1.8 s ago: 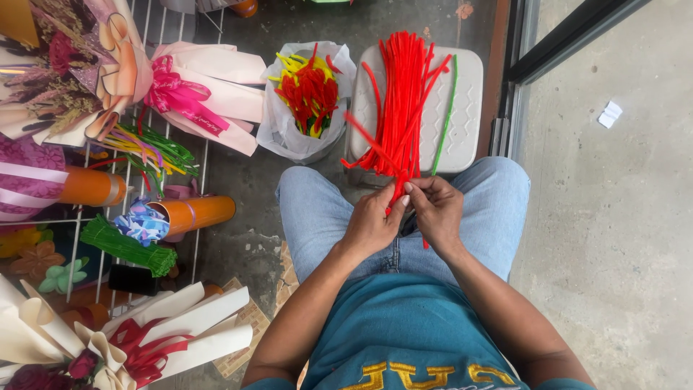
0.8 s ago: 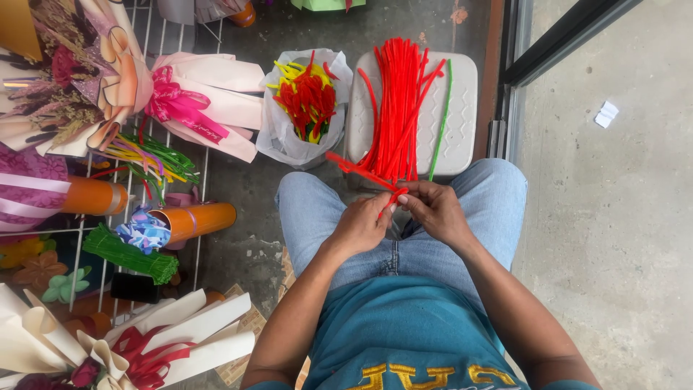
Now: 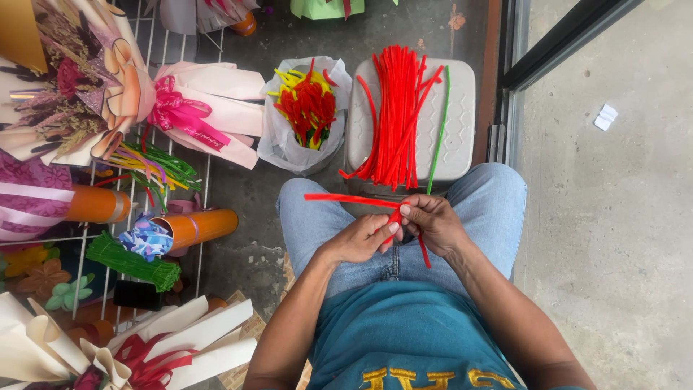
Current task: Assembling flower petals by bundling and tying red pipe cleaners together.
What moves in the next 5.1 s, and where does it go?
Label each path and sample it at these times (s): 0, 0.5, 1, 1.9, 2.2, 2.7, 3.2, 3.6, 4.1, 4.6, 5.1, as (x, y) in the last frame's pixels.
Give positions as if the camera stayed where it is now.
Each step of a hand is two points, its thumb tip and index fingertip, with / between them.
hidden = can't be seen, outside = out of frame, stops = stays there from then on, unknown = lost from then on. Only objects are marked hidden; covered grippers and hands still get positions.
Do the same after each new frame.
tied bundle of red pipe cleaners: (397, 210) (387, 232) (386, 229) (392, 222) (394, 222) (398, 226) (395, 226) (396, 223) (394, 223) (394, 225) (397, 233)
left hand: (400, 220)/(390, 245) (361, 182)/(377, 172) (381, 192)/(380, 171) (389, 199)/(385, 180) (394, 200)/(387, 184) (380, 200)/(385, 181) (383, 201)/(391, 183) (386, 204)/(392, 192) (396, 205)/(401, 205) (393, 205)/(393, 204) (389, 212)/(397, 208)
right hand: (398, 207)/(398, 208) (390, 231)/(385, 228) (387, 233)/(384, 227) (395, 225)/(390, 219) (395, 226)/(390, 222) (398, 231)/(392, 226) (396, 231)/(390, 226) (398, 226)/(393, 221) (397, 230)/(391, 225) (395, 231)/(390, 228) (397, 237)/(391, 236)

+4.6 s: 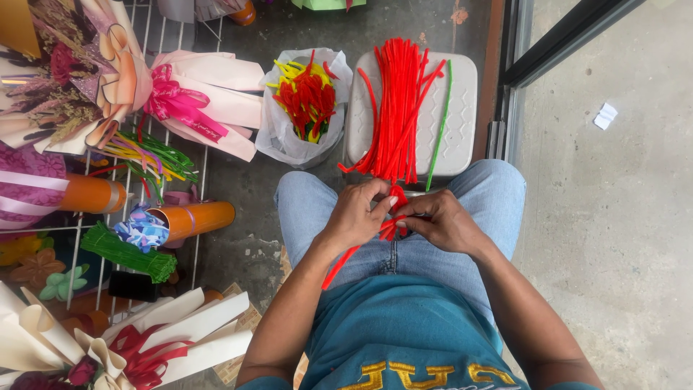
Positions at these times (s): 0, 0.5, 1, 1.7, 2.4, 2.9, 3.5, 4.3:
tied bundle of red pipe cleaners: (394, 219) (397, 227) (402, 231) (407, 227) (400, 192) stops
left hand: (394, 198)/(394, 197) (390, 206)/(398, 202) (397, 199)/(405, 204) (392, 203)/(397, 198) (387, 189)/(387, 181) (387, 188)/(394, 183) (381, 180)/(382, 173) (388, 191)/(384, 195)
right hand: (395, 225)/(390, 221) (397, 231)/(392, 230) (402, 238)/(398, 238) (409, 237)/(403, 237) (401, 194)/(401, 191) (402, 188)/(402, 187) (404, 192)/(403, 189) (402, 190)/(401, 194)

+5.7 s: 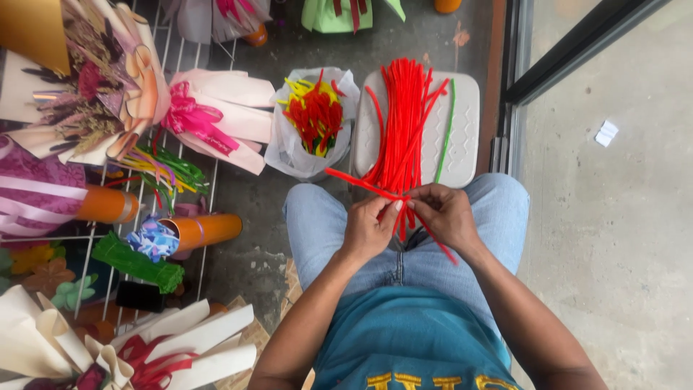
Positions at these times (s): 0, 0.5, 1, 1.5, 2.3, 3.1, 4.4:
tied bundle of red pipe cleaners: (403, 202) (403, 201) (392, 196) (393, 212) (417, 237) (418, 196) (414, 197)
left hand: (400, 202)/(403, 206) (402, 198)/(404, 205) (392, 195)/(396, 198) (392, 216)/(395, 221) (410, 240)/(418, 235) (421, 206)/(423, 207) (407, 203)/(414, 200)
right hand: (406, 205)/(406, 194) (405, 209)/(405, 201) (401, 220)/(407, 195) (454, 197)/(444, 188) (425, 174)/(414, 166) (419, 174)/(406, 185) (429, 192)/(424, 209)

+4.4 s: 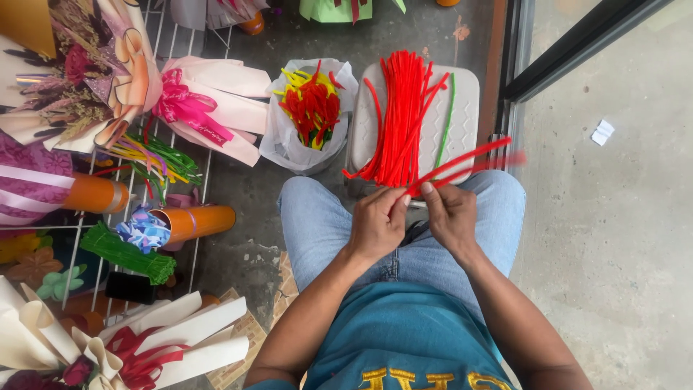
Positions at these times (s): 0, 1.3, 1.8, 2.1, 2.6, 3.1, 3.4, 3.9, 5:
tied bundle of red pipe cleaners: (413, 191) (414, 205) (411, 200) (414, 190) stops
left hand: (406, 197)/(412, 194) (410, 207)/(407, 224) (405, 205)/(408, 213) (410, 197)/(412, 194) (407, 192)/(414, 193) (412, 195)/(419, 194) (411, 197)/(418, 197) (406, 194)/(407, 183) (395, 195)/(404, 190)
right hand: (428, 186)/(422, 203) (414, 198)/(406, 195) (408, 201)/(413, 214) (418, 184)/(428, 209) (413, 175)/(405, 180) (411, 173)/(404, 177) (408, 177)/(409, 181) (412, 193)/(412, 178) (406, 198)/(407, 193)

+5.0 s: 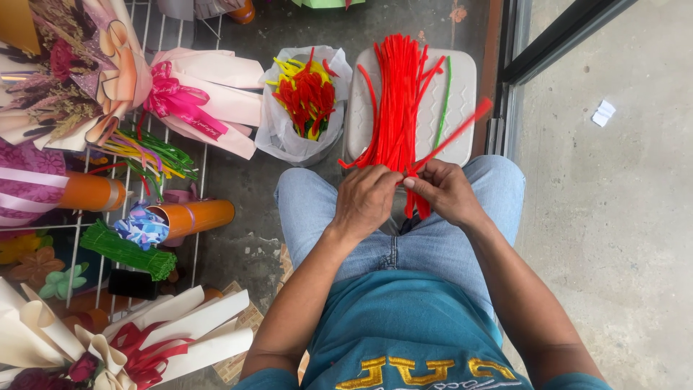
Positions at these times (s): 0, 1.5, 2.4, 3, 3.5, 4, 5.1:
tied bundle of red pipe cleaners: (410, 177) (409, 175) (417, 183) (413, 185) (416, 173) (407, 171) (390, 165)
left hand: (392, 183)/(402, 178) (394, 190)/(393, 197) (404, 195)/(406, 196) (407, 194)/(411, 196) (410, 190)/(412, 198) (401, 182)/(401, 188) (402, 189)/(395, 192)
right hand: (404, 186)/(405, 181) (410, 186)/(408, 181) (407, 183)/(410, 190) (405, 182)/(408, 188) (426, 159)/(418, 169) (410, 177)/(407, 170) (403, 189)/(401, 176)

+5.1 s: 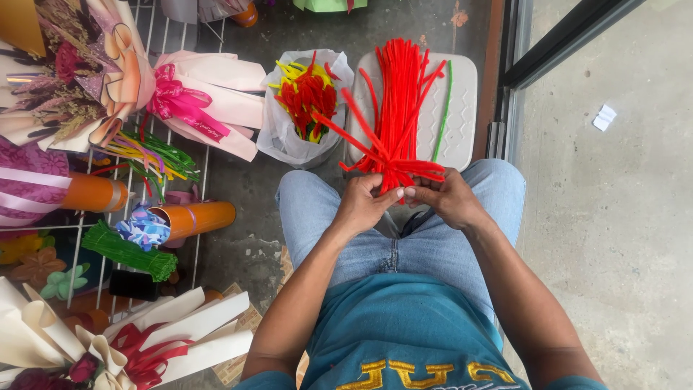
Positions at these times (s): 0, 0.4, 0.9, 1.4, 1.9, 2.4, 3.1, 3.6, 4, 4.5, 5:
tied bundle of red pipe cleaners: (390, 168) (401, 167) (399, 166) (406, 178) (411, 186) (412, 189) (409, 181) (409, 181) (412, 179) (414, 201) (421, 193)
left hand: (402, 192)/(395, 195) (402, 167)/(401, 165) (400, 168)/(397, 169) (405, 188)/(403, 184) (407, 194)/(411, 195) (407, 195)/(409, 198) (409, 185)/(409, 191) (407, 185)/(408, 187) (403, 189)/(409, 193) (400, 205)/(398, 216) (409, 201)/(411, 203)
right hand: (403, 191)/(401, 179) (406, 191)/(404, 185) (423, 193)/(419, 159) (408, 182)/(405, 179) (412, 181)/(409, 179) (412, 192)/(413, 187) (402, 178)/(403, 176) (410, 186)/(414, 188) (406, 183)/(410, 186) (409, 205)/(412, 210) (412, 199)/(413, 202)

